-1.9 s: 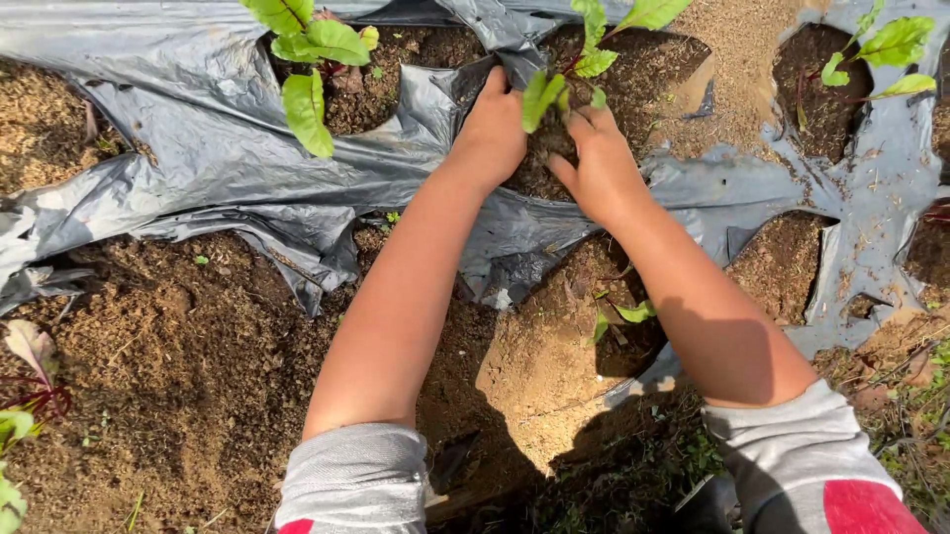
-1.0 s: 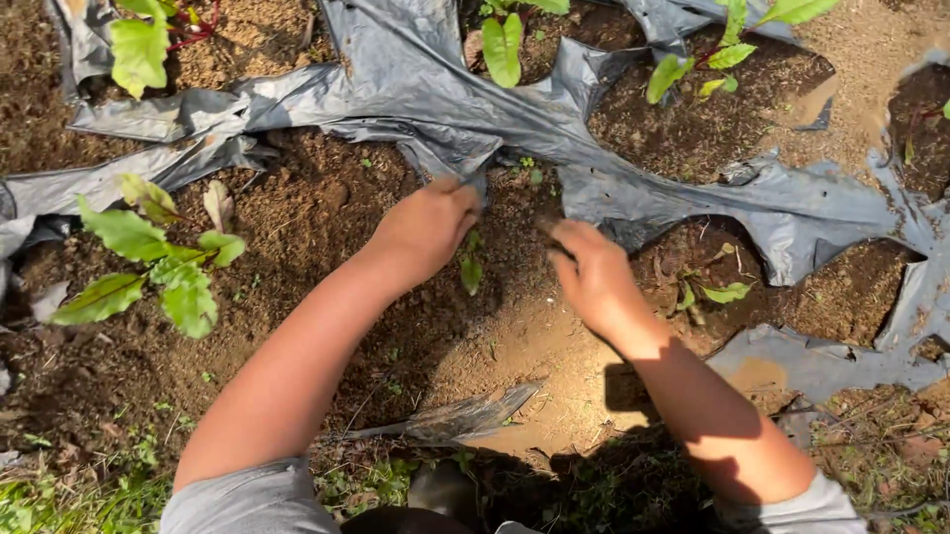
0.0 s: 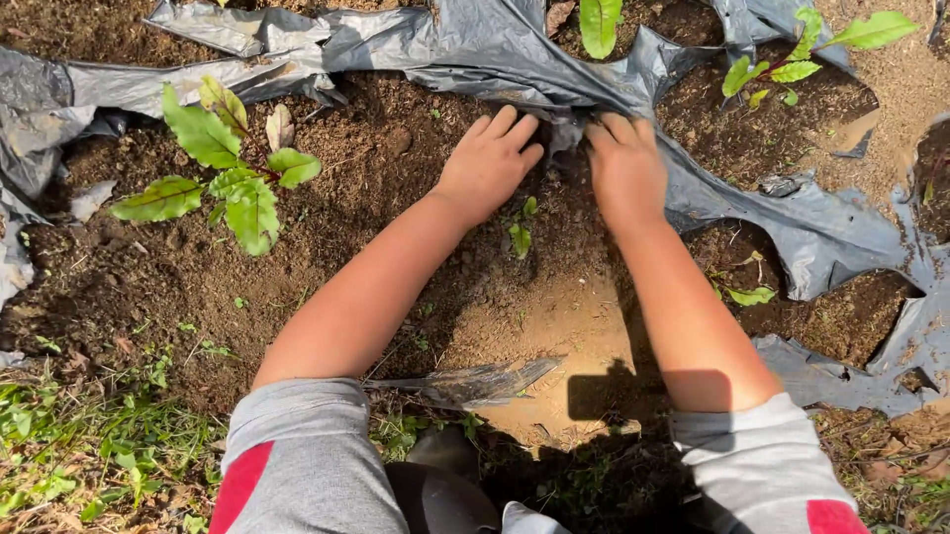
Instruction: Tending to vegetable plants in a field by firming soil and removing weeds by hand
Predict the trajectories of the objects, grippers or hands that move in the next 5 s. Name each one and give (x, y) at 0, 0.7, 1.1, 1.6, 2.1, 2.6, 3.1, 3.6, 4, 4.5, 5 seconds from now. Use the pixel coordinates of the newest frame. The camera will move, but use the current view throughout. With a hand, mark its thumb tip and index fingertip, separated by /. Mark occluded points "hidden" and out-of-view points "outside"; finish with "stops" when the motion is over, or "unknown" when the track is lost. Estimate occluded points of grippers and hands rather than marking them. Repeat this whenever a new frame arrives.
left hand: (530, 154)/(533, 151) (483, 230)/(492, 222) (481, 250)/(494, 243) (444, 294)/(444, 293) (481, 291)/(489, 288) (505, 363)/(509, 344) (479, 222)/(490, 196) (488, 214)/(511, 188) (507, 154)/(496, 149) (463, 159)/(490, 118) (461, 158)/(488, 123)
right hand: (592, 146)/(589, 133) (571, 245)/(576, 229) (514, 266)/(514, 247) (483, 295)/(475, 283) (585, 288)/(587, 280) (600, 335)/(600, 296) (578, 258)/(608, 220) (560, 233)/(555, 215) (655, 79)/(643, 65) (608, 10)/outside (614, 75)/(611, 36)

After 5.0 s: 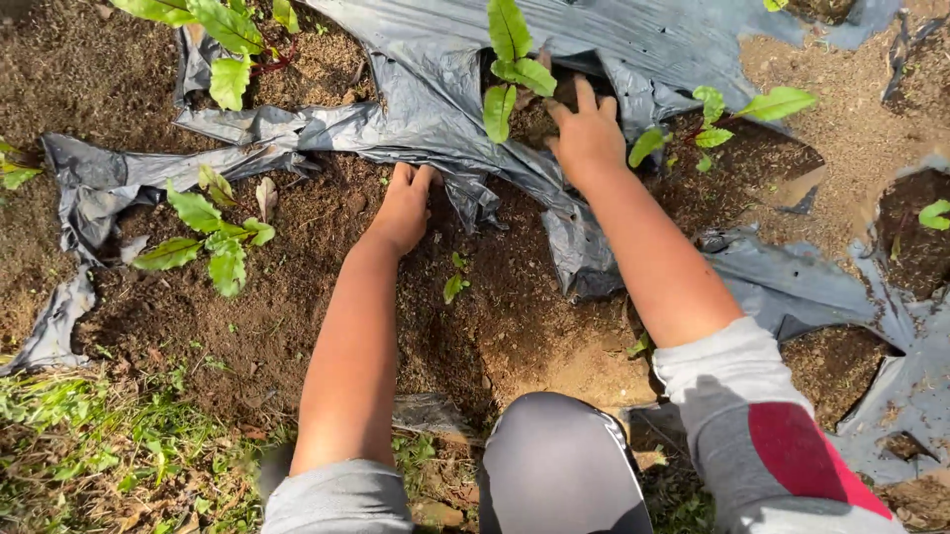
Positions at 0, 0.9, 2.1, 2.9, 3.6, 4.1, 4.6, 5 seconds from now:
left hand: (414, 214)/(437, 185) (469, 132)/(503, 88) (488, 91)/(528, 62) (490, 138)/(505, 116) (511, 217)/(521, 209) (483, 331)/(499, 315) (487, 431)/(503, 404) (446, 318)/(449, 297)
right hand: (553, 140)/(551, 107) (554, 139)/(554, 125) (563, 118)/(564, 137) (538, 142)/(520, 123) (534, 275)/(524, 279) (559, 339)/(552, 338) (562, 387)/(548, 372) (592, 346)/(584, 339)

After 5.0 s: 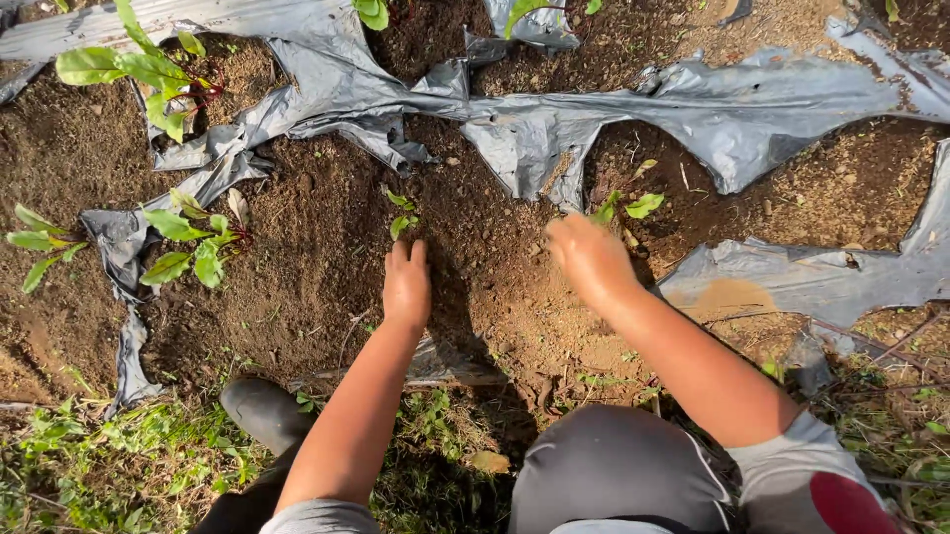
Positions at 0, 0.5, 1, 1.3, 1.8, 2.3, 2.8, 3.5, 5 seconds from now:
left hand: (422, 268)/(419, 247) (486, 247)/(482, 244) (411, 262)/(415, 245) (378, 265)/(384, 251) (292, 344)/(292, 326) (197, 251)/(193, 241) (225, 197)/(230, 185) (216, 218)/(220, 213) (218, 218)/(217, 200)
right hand: (558, 243)/(551, 240) (526, 236)/(522, 234) (430, 282)/(426, 264) (398, 262)/(404, 249) (294, 297)/(297, 263) (310, 228)/(297, 207) (306, 177)/(290, 152) (302, 227)/(293, 185) (295, 232)/(308, 197)

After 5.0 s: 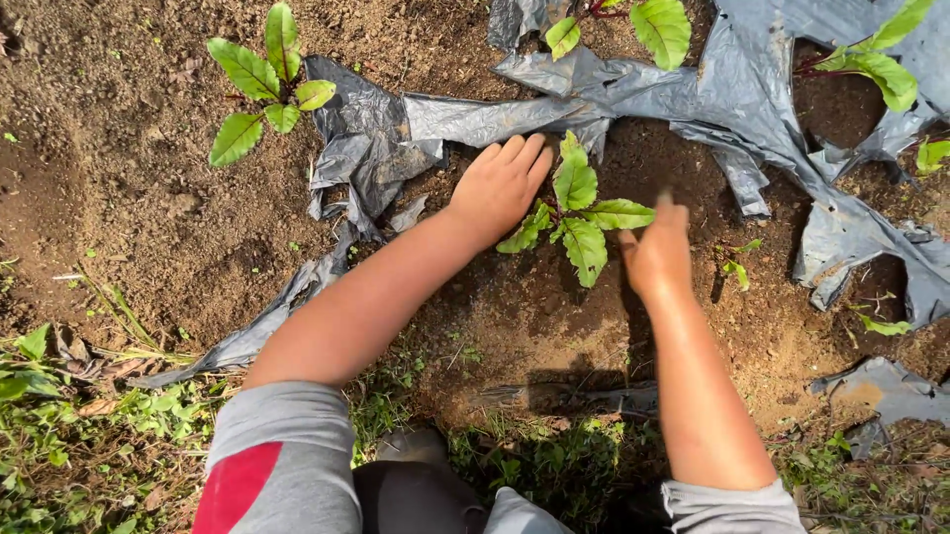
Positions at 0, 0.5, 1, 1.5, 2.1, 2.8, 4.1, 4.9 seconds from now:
left hand: (534, 171)/(550, 149) (549, 141)/(593, 84) (490, 229)/(494, 216) (526, 247)/(531, 241) (498, 297)/(512, 290) (530, 160)/(540, 148) (517, 164)/(540, 142) (505, 166)/(529, 156)
right hand: (621, 230)/(660, 200) (588, 157)/(578, 115) (614, 257)/(617, 242) (590, 257)/(596, 240) (531, 295)/(525, 283) (593, 174)/(598, 162) outside (617, 88)/(631, 54)

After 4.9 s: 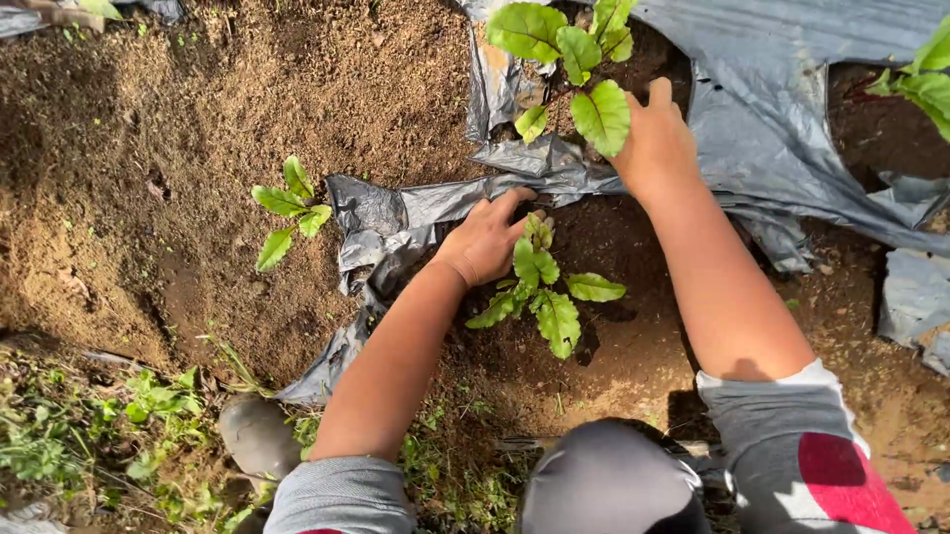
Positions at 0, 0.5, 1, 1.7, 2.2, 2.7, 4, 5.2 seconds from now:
left hand: (506, 239)/(530, 227) (523, 142)/(534, 133) (557, 68)/(541, 63) (521, 112)/(534, 79) (530, 228)/(519, 241) (493, 293)/(494, 291) (298, 165)/(317, 155) (280, 247)/(279, 226)
right hand: (618, 153)/(629, 119) (564, 151)/(570, 140) (621, 244)/(611, 230) (673, 267)/(680, 243) (646, 215)/(643, 217) (604, 331)/(615, 295) (360, 167)/(359, 138) (339, 244)/(344, 217)

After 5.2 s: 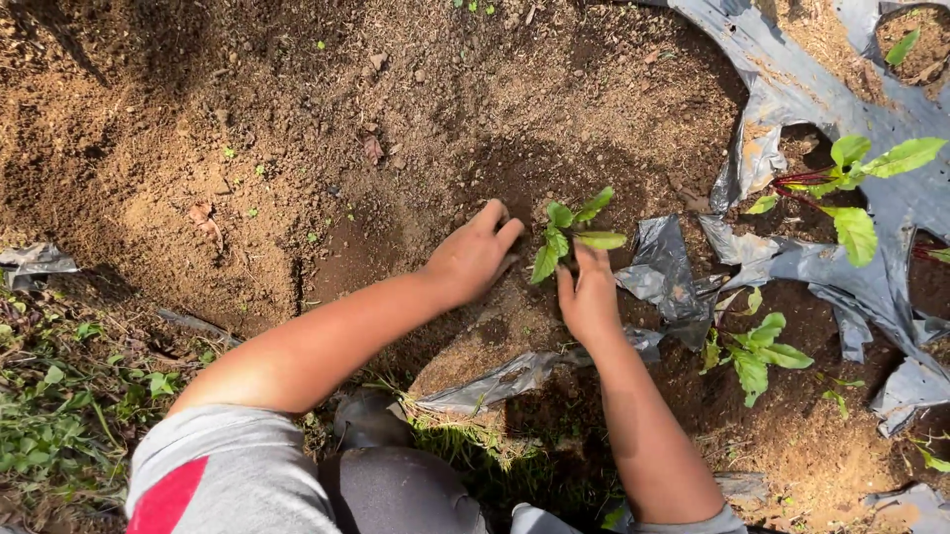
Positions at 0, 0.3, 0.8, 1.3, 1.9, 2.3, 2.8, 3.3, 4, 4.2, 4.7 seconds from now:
left hand: (512, 259)/(514, 238) (524, 202)/(532, 187) (524, 234)/(530, 218) (519, 217)/(521, 215) (511, 195)/(528, 189) (529, 137)/(559, 127) (518, 185)/(526, 184) (539, 277)/(525, 269) (448, 299)/(463, 282) (435, 260)/(446, 253) (342, 56)/(345, 31)
right hand: (560, 267)/(568, 242) (622, 216)/(636, 199) (594, 168)/(582, 137) (523, 304)/(510, 285) (580, 244)/(581, 236) (584, 146)/(587, 133) (615, 209)/(614, 200) (537, 307)/(541, 295) (512, 290)/(510, 253) (483, 272)/(479, 238) (469, 73)/(476, 58)

